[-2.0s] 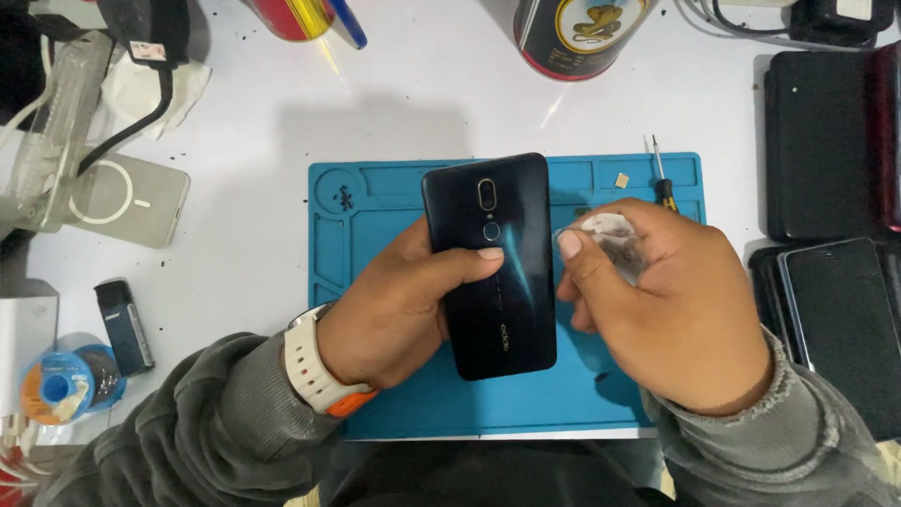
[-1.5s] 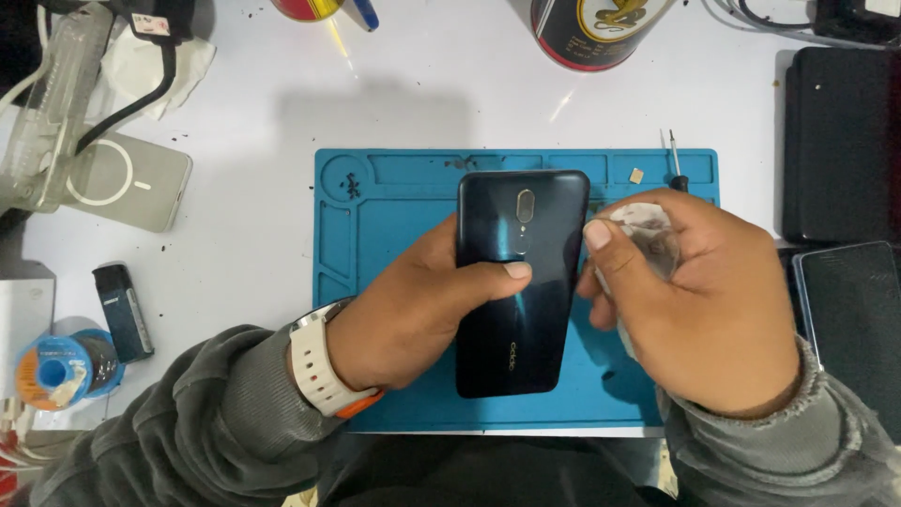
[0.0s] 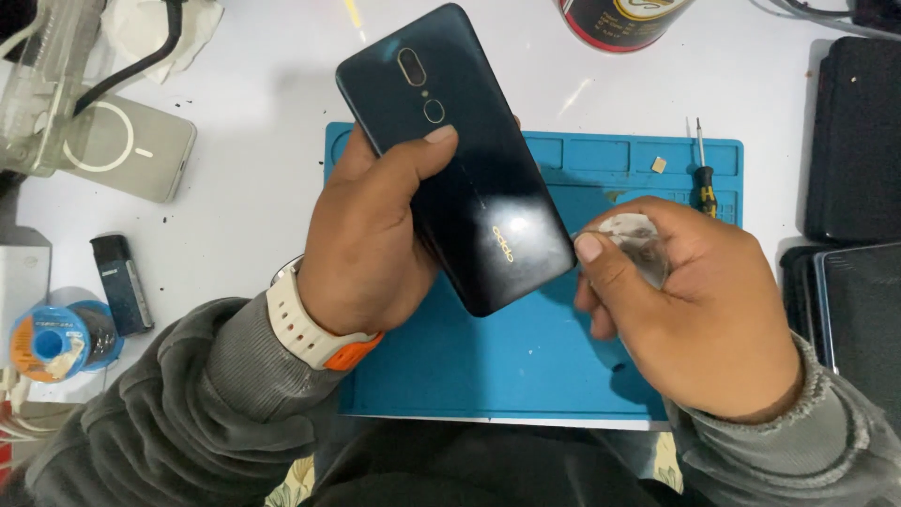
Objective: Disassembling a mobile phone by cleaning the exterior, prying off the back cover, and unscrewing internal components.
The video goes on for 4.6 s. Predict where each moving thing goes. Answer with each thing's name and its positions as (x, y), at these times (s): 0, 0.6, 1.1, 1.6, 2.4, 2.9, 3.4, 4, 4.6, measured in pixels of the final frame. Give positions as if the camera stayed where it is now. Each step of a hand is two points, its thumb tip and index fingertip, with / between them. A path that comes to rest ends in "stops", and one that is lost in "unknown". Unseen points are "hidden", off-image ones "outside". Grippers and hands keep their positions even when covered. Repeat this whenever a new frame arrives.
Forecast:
black Oppo phone body: (456, 161) (455, 140) (553, 344) (527, 341) (535, 265) (557, 247) (549, 229) (524, 197) (455, 141)
dark Oppo back cover: (456, 161) (455, 140) (553, 344) (527, 341) (535, 265) (557, 247) (549, 229) (524, 197) (455, 141)
stained white wipe: (636, 248) (638, 283) (725, 239) (673, 248) (705, 253) (666, 262) (647, 267) (626, 276) (608, 259)
left hand: (439, 137)/(445, 97) (426, 139)/(428, 77) (451, 142)/(544, 293) (555, 309)/(543, 332) (535, 230)/(554, 239) (541, 225)/(577, 210) (529, 206)/(563, 180) (503, 172)/(539, 152) (420, 118)/(446, 67)
right hand: (582, 235)/(580, 273) (591, 217)/(599, 228) (638, 256)/(645, 248) (609, 259)/(603, 257) (653, 194)/(639, 215) (651, 155)/(647, 192) (627, 171)/(623, 204) (584, 206)/(592, 241) (554, 237)/(564, 286)

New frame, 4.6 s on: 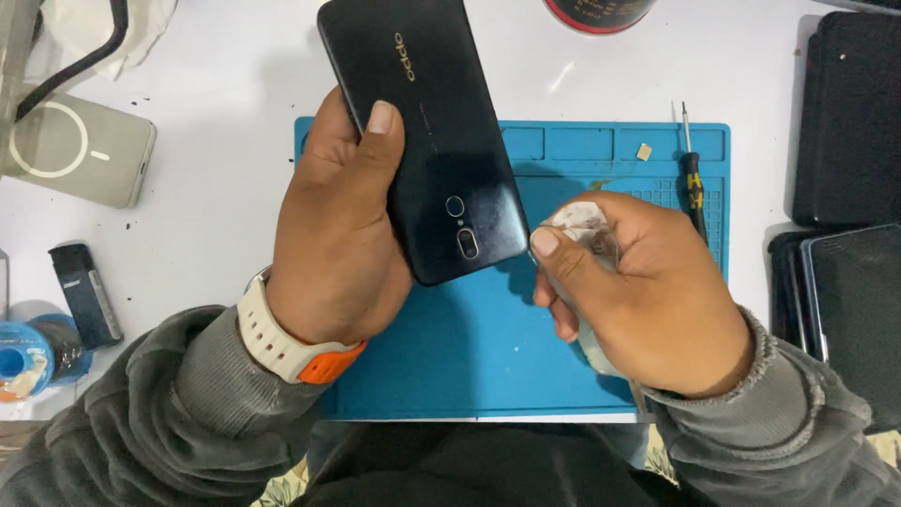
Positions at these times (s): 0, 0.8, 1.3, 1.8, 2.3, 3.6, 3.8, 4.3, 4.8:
black Oppo phone body: (425, 134) (504, 194) (492, 352) (488, 273) (546, 253) (486, 157) (490, 167) (509, 205) (556, 175)
dark Oppo back cover: (425, 134) (504, 194) (492, 352) (488, 273) (546, 253) (486, 157) (490, 167) (503, 202) (497, 221)
stained white wipe: (591, 253) (726, 258) (696, 241) (721, 283) (708, 263) (614, 263) (619, 261) (608, 277) (584, 295)
left hand: (384, 110)/(413, 53) (196, 39)/(480, 180) (467, 334)/(551, 330) (453, 268)/(542, 217) (508, 287)/(550, 223) (471, 191)/(482, 127) (474, 192)/(484, 137) (515, 226)/(515, 178) (534, 269)/(527, 192)
right hand: (535, 231)/(546, 282) (676, 187)/(675, 202) (631, 265)/(615, 256) (651, 227)/(645, 235) (674, 154)/(670, 180) (570, 230)/(558, 243) (556, 234)/(564, 256) (539, 286)/(551, 295) (518, 318)/(526, 316)

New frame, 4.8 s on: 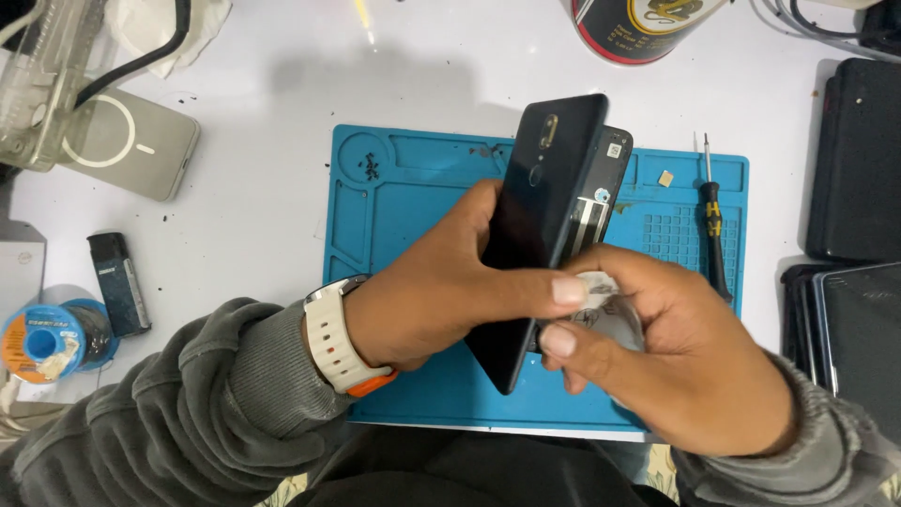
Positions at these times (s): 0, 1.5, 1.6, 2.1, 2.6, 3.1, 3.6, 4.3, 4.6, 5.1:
black Oppo phone body: (595, 197) (570, 276) (579, 277) (577, 278) (566, 258) (573, 278) (559, 277) stops
dark Oppo back cover: (535, 237) (534, 259) (536, 267) (536, 269) (506, 224) (479, 207) (452, 262) (460, 276) (459, 274) (462, 281)
stained white wipe: (612, 313) (733, 176) stops
black and yellow screwdriver: (712, 223) hidden hidden hidden hidden hidden hidden (724, 256) (746, 252) (765, 182)
left hand: (577, 285)/(560, 211) (562, 288)/(572, 257) (563, 297)/(574, 263) (563, 302)/(571, 265) (508, 243)/(578, 234) (440, 188)/(478, 203) (414, 241)/(429, 134) (448, 238)/(440, 173) (456, 237)/(441, 174) (497, 208)/(526, 150)
right hand: (548, 332)/(553, 330) (875, 249)/(724, 207) (874, 186)/(720, 201) (854, 177)/(709, 183) (623, 212)/(637, 146) (611, 214)/(599, 159) (588, 217)/(595, 155) (679, 238)/(719, 243) (734, 255)/(763, 273) (801, 155)/(741, 164)

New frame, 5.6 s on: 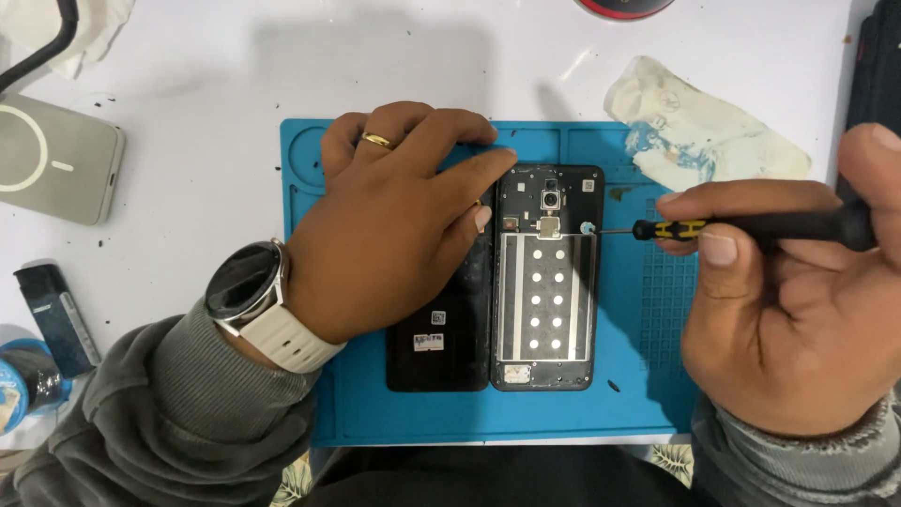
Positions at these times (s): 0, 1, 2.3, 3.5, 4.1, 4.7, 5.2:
black and yellow screwdriver: (746, 228) (678, 244) (744, 220) (746, 211) (693, 248) (694, 249) (708, 238)
left hand: (472, 210)/(501, 162) (476, 211)/(509, 159) (432, 138)/(451, 101) (422, 114)/(439, 108) (426, 124)/(442, 118) (432, 129)/(448, 123) (438, 128)/(453, 132)
right hand: (719, 237)/(856, 143) (644, 260)/(712, 189) (727, 215)/(878, 119) (741, 205)/(773, 176) (667, 236)/(768, 212) (658, 231)/(762, 213) (701, 256)/(850, 166)

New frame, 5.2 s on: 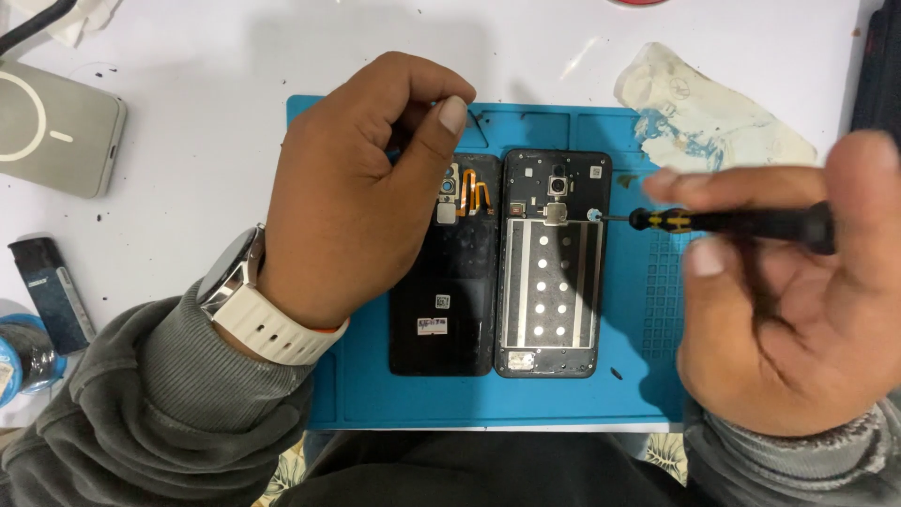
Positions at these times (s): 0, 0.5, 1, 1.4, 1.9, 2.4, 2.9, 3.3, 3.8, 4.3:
stained white wipe: (707, 117) (707, 117) (707, 117) (707, 117) (727, 83) (764, 91) stops
black and yellow screwdriver: (721, 223) (767, 204) (780, 192) (773, 200) (778, 147) (780, 169) (724, 235) (715, 239) (707, 251) (720, 245)
left hand: (451, 106)/(466, 111) (449, 106)/(463, 110) (384, 67)/(401, 53) (526, 286)/(496, 274) (513, 237)/(500, 245) (521, 255)/(527, 207) (514, 267)/(523, 201) (514, 264)/(512, 207) (515, 264)/(509, 208) (514, 267)/(519, 202)
right hand: (711, 243)/(872, 145) (764, 192)/(761, 179) (768, 175)/(752, 174) (827, 183)/(807, 182) (762, 150)/(771, 118) (737, 166)/(685, 194) (666, 229)/(823, 158) (667, 228)/(807, 153) (659, 241)/(793, 158) (656, 239)/(845, 174)

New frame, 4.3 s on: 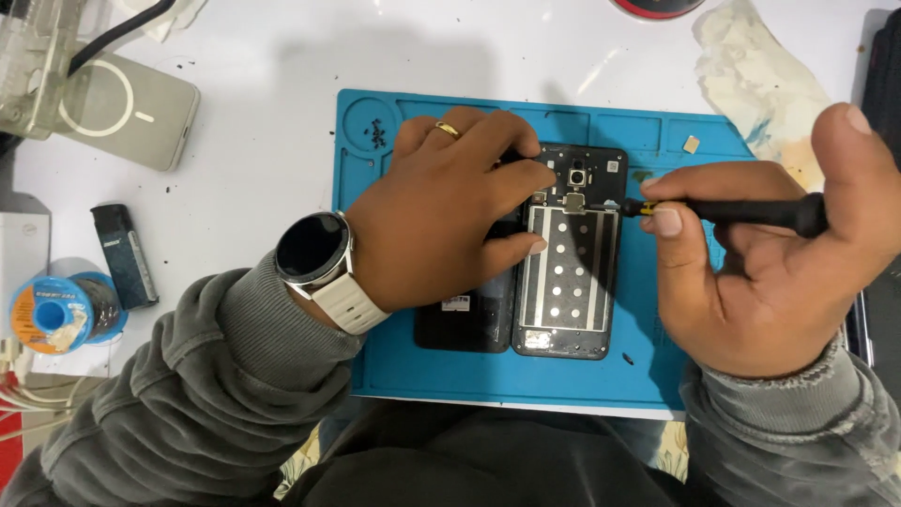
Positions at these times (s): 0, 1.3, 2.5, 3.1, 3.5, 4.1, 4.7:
black and yellow screwdriver: (721, 211) (677, 203) (712, 188) (733, 183) (754, 183) (739, 175) (687, 194)
left hand: (533, 247)/(541, 185) (544, 271)/(564, 217) (533, 203)/(539, 161) (517, 184)/(524, 162) (578, 235)/(576, 206) (476, 208)/(481, 241) (498, 178)/(502, 182)
right hand: (665, 215)/(821, 137) (626, 212)/(713, 133) (677, 224)/(835, 106) (709, 185)/(887, 81) (730, 175)/(785, 142) (766, 177)/(761, 148) (650, 200)/(793, 113)

